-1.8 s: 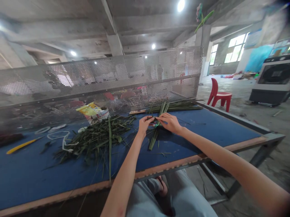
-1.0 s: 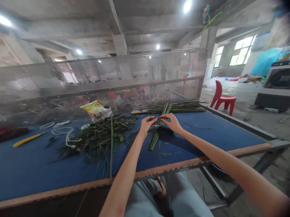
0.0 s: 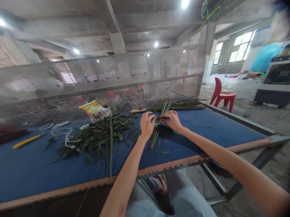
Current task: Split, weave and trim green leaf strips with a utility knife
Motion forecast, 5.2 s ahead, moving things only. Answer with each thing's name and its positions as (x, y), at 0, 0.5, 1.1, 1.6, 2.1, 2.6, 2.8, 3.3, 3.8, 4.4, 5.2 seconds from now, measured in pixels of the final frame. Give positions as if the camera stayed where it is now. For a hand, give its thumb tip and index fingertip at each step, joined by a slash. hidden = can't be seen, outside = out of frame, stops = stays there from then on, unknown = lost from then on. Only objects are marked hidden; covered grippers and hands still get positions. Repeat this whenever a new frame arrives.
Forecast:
small woven green leaf strip: (158, 119) (158, 119) (158, 119) (158, 119) (157, 119) (157, 120) (157, 120) (157, 120) (157, 119) (159, 119) (151, 118)
left hand: (156, 118)/(157, 117) (157, 118)/(156, 117) (157, 118)/(156, 117) (156, 118)/(156, 118) (154, 118)/(156, 118) (154, 118)/(156, 118) (154, 118)/(156, 118) (155, 118)/(156, 118) (155, 118)/(156, 118) (160, 119)/(162, 121) (151, 115)/(153, 118)

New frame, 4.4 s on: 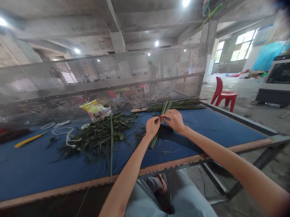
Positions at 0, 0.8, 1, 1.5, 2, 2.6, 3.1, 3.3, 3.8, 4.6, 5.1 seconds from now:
small woven green leaf strip: (160, 118) (152, 118) (149, 119) (158, 120) (159, 121) stops
left hand: (161, 118)/(163, 121) (152, 115)/(153, 117) (150, 114)/(151, 116) (159, 120)/(156, 124) (159, 121)/(156, 125) (160, 121)/(160, 125) (160, 118)/(161, 125) (162, 121)/(161, 125) stops
right hand: (162, 117)/(161, 117) (163, 115)/(158, 117) (164, 111)/(161, 115) (161, 117)/(163, 121) (161, 119)/(160, 119) (161, 119)/(160, 120) (160, 121)/(159, 122) (160, 120)/(159, 121) (160, 119)/(158, 120) (160, 119)/(159, 120) (162, 117)/(161, 118)

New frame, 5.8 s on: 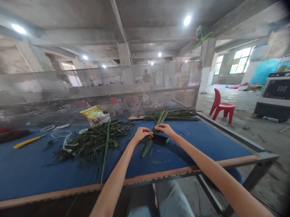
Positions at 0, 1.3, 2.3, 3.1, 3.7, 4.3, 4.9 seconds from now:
small woven green leaf strip: (154, 130) (152, 129) (148, 127) (147, 131) (151, 128) stops
left hand: (153, 133)/(153, 134) (152, 128)/(152, 131) (147, 127)/(147, 124) (149, 126)/(149, 127) (152, 128)/(151, 128) stops
right hand: (155, 128)/(155, 128) (154, 129)/(155, 130) (149, 129)/(150, 130) (148, 132)/(149, 134) (153, 124)/(156, 129) (156, 122)/(158, 127) (153, 127)/(153, 125)

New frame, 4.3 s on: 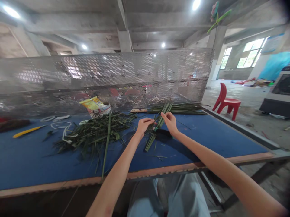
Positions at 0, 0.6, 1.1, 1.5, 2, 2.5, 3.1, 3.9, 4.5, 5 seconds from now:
right hand: (161, 114)/(163, 119) (158, 119)/(157, 117) (155, 123)/(153, 122) (154, 123)/(153, 122) stops

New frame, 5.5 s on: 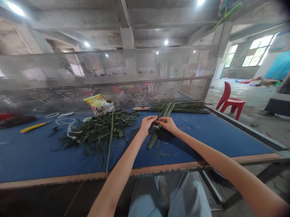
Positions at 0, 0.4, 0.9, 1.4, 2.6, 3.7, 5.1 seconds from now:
small woven green leaf strip: (156, 121) (155, 120) (157, 121) (147, 117) (152, 119) (153, 119) (152, 122)
black and green handled cutting tool: (164, 130) (164, 130) (164, 130) (162, 129) (165, 120) (166, 120) (177, 110)
left hand: (158, 117)/(157, 117) (155, 116)/(155, 114) (159, 118)/(157, 117) (149, 113)/(148, 114) (154, 116)/(154, 116) (155, 116)/(155, 117) (155, 119)/(155, 120)
right hand: (156, 121)/(156, 123) (157, 120)/(157, 122) (157, 120)/(156, 122) (158, 133)/(160, 126) (161, 122)/(160, 116) (161, 122)/(161, 117) (173, 111)/(175, 110)

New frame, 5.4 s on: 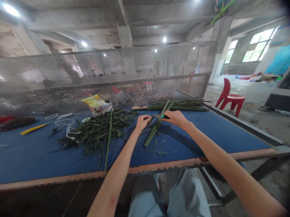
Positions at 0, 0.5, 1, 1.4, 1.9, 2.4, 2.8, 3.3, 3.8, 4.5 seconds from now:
small woven green leaf strip: (150, 120) (151, 120) (151, 120) (152, 120) (153, 121) (151, 120) (157, 121) stops
black and green handled cutting tool: (165, 117) (165, 117) (164, 118) (164, 118) (164, 117) (172, 110) (170, 120) (169, 119) (168, 119) (170, 117)
left hand: (152, 117)/(153, 119) (152, 117)/(153, 119) (152, 117)/(153, 119) (153, 118)/(154, 118) (153, 119)/(154, 119) (153, 118)/(153, 119) (156, 119)/(156, 121) (149, 117)/(150, 116) (153, 114)/(153, 114) (159, 118)/(158, 121)
right hand: (161, 119)/(164, 115) (161, 120)/(165, 117) (161, 120)/(164, 117) (160, 120)/(164, 117) (160, 120)/(164, 116) (166, 111)/(172, 112) (161, 115)/(162, 118) (161, 114)/(161, 116) (161, 115)/(160, 118) (163, 111)/(164, 113)

